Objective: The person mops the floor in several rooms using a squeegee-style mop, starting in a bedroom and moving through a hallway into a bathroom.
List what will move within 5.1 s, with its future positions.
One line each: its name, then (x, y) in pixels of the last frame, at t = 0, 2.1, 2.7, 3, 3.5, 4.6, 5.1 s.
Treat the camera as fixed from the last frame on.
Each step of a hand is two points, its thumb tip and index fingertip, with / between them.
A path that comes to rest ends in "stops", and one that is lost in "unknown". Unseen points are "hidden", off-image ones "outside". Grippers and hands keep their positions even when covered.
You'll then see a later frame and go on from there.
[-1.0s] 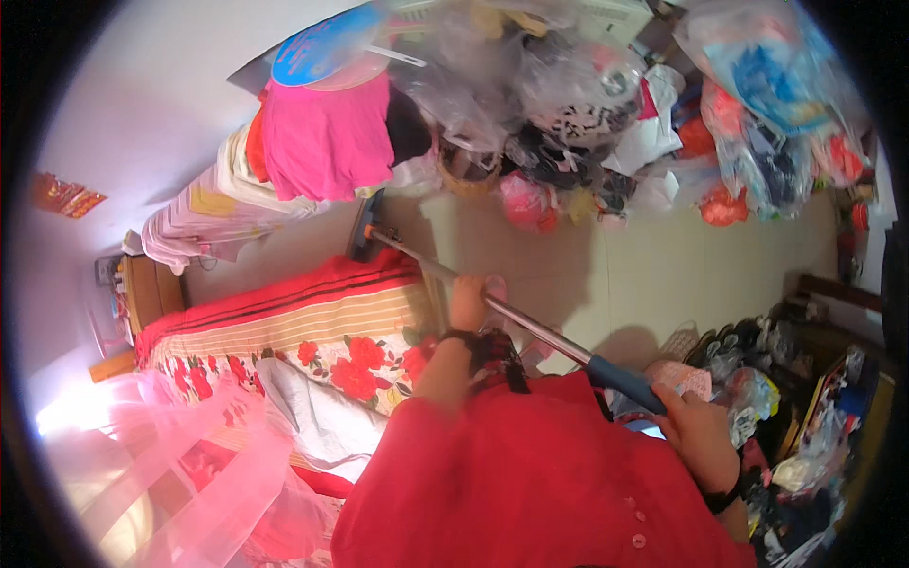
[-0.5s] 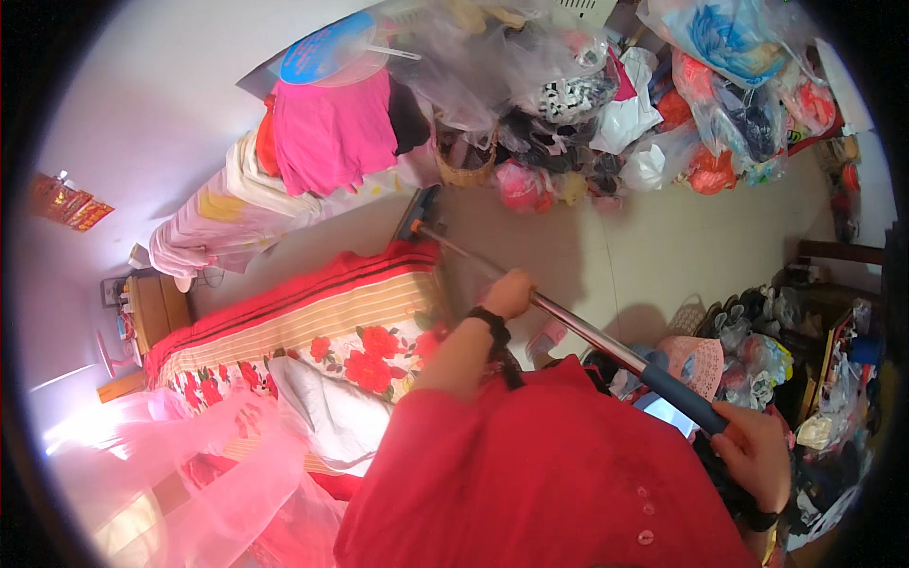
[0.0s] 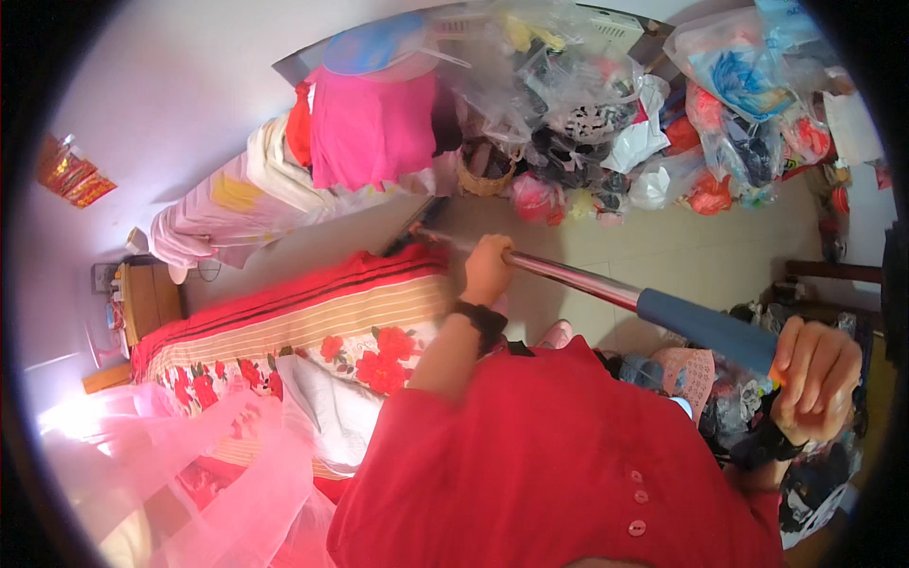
squeegee mop with metal pole and blue-orange grip: (508, 257) (444, 190) (381, 171) (388, 150) (426, 140) (617, 191) (665, 244)
left hand: (506, 243)/(509, 237) (470, 179)/(469, 178) (432, 159)/(429, 166) (435, 139)/(432, 148) (472, 134)/(469, 137) (597, 204)/(591, 202) (635, 254)/(630, 249)

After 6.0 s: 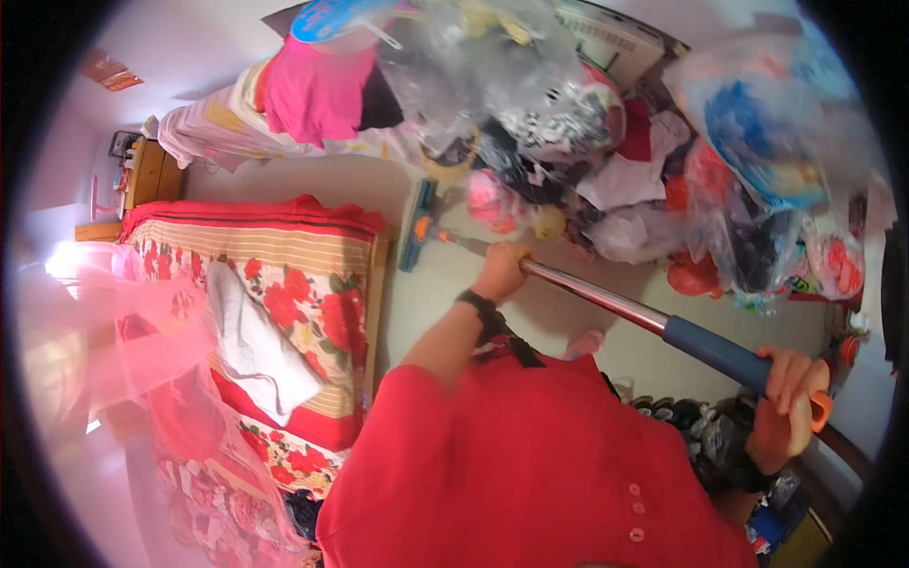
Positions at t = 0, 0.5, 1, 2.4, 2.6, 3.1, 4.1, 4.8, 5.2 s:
squeegee mop with metal pole and blue-orange grip: (530, 266) (641, 356) (625, 351) (598, 304) (631, 322) (693, 357) (583, 293) (574, 284) (586, 315)
left hand: (528, 262)/(532, 258) (613, 349)/(610, 345) (606, 342)/(610, 340) (580, 294)/(579, 291) (609, 310)/(608, 308) (680, 347)/(680, 345) (560, 290)/(561, 284) (563, 279)/(564, 274) (569, 306)/(571, 305)
right hand: (804, 390)/(800, 397) (799, 446)/(796, 456) (810, 407)/(807, 413) (802, 365)/(799, 368) (811, 377)/(807, 382) (832, 407)/(827, 411) (794, 320)/(790, 316) (799, 304)/(796, 304) (801, 309)/(798, 309)

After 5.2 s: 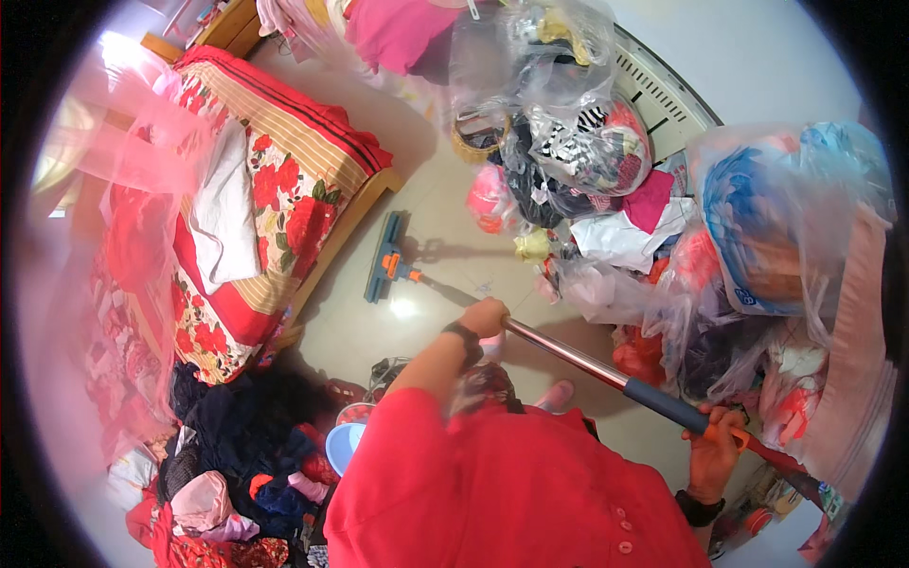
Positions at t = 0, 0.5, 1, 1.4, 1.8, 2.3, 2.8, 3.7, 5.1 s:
squeegee mop with metal pole and blue-orange grip: (507, 322) (534, 271) (540, 316) (581, 406) (532, 367) (483, 350) (618, 438) (586, 411) (596, 437)
left hand: (501, 318)/(505, 318) (524, 267)/(528, 265) (529, 313)/(534, 309) (574, 401)/(575, 398) (537, 364)/(537, 363) (475, 333)/(476, 332) (620, 433)/(620, 430) (587, 405)/(585, 399) (588, 413)/(585, 408)
right hand: (727, 417)/(725, 416) (717, 419)/(712, 409) (680, 461)/(684, 446) (720, 520)/(718, 511) (679, 471)/(683, 464) (623, 455)/(627, 434) (731, 526)/(739, 519) (729, 530)/(735, 522) (690, 503)/(693, 496)

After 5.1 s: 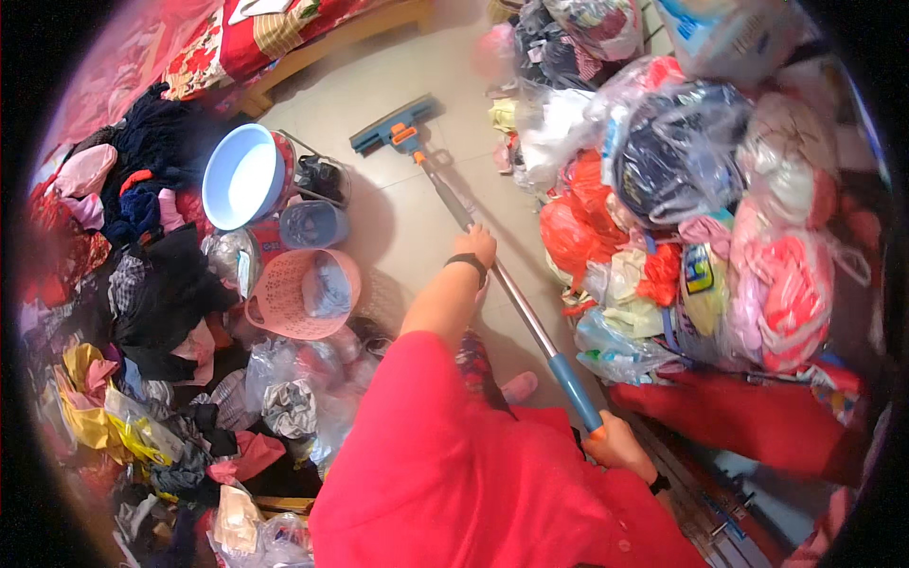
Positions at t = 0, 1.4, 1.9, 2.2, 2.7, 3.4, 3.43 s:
squeegee mop with metal pole and blue-orange grip: (486, 253) (495, 308) (559, 426) (568, 433) (543, 337) (534, 297) (537, 301)
left hand: (488, 246)/(486, 240) (491, 290)/(489, 289) (562, 426)/(561, 423) (577, 444)/(576, 438) (548, 333)/(549, 331) (534, 290)/(535, 291) (541, 298)/(540, 299)
right hand: (588, 437)/(596, 428) (603, 472)/(609, 462) (645, 534)/(648, 528) (653, 546)/(654, 546) (627, 485)/(637, 477) (638, 461)/(643, 457) (641, 467)/(644, 463)

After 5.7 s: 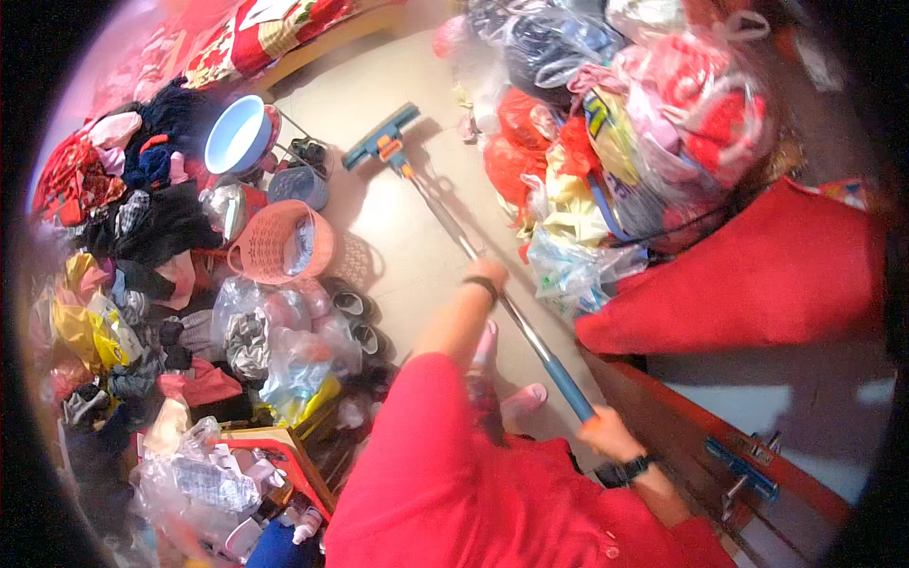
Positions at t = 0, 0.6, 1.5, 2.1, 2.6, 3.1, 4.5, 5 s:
squeegee mop with metal pole and blue-orange grip: (483, 271) (476, 244) (574, 458) (534, 314) (577, 396) (595, 484) (588, 460) (574, 448)
left hand: (503, 280)/(500, 280) (485, 254)/(493, 249) (597, 481)/(595, 473) (533, 308)/(535, 303) (577, 402)/(577, 400) (598, 501)/(599, 497) (593, 461)/(597, 458) (586, 460)/(586, 460)
right hand: (582, 430)/(589, 429) (556, 391)/(561, 384) outside (601, 460)/(609, 457) (631, 534)/(637, 529) outside (654, 551)/(660, 548) (634, 544)/(639, 544)

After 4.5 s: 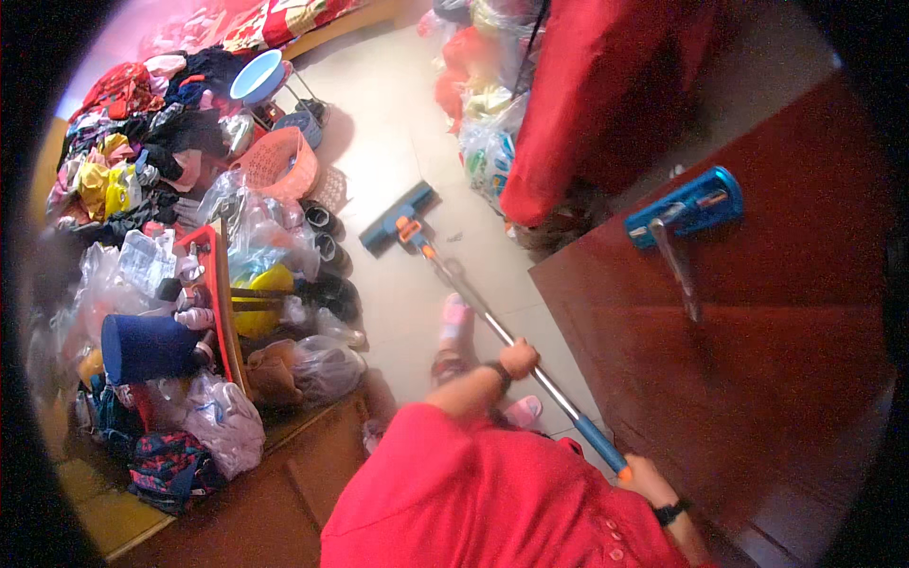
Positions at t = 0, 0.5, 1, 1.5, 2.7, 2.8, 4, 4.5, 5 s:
squeegee mop with metal pole and blue-orange grip: (506, 338) (492, 330) (414, 230) (452, 293) (355, 150) (354, 151) (501, 361) (459, 303) (451, 273)
left hand: (522, 360)/(527, 359) (510, 352)/(511, 354) (432, 243)/(436, 242) (468, 316)/(472, 314) (381, 163)/(385, 163) (379, 162)/(383, 162) (519, 378)/(526, 377) (482, 325)/(481, 325) (473, 285)/(473, 284)
right hand: (615, 470)/(624, 468) (587, 470)/(595, 471) (490, 354)/(501, 357) (558, 448)/(567, 447) (380, 235)/(387, 231) (378, 233)/(384, 230) (644, 533)/(654, 530) (562, 482)/(573, 479) (529, 453)/(544, 446)

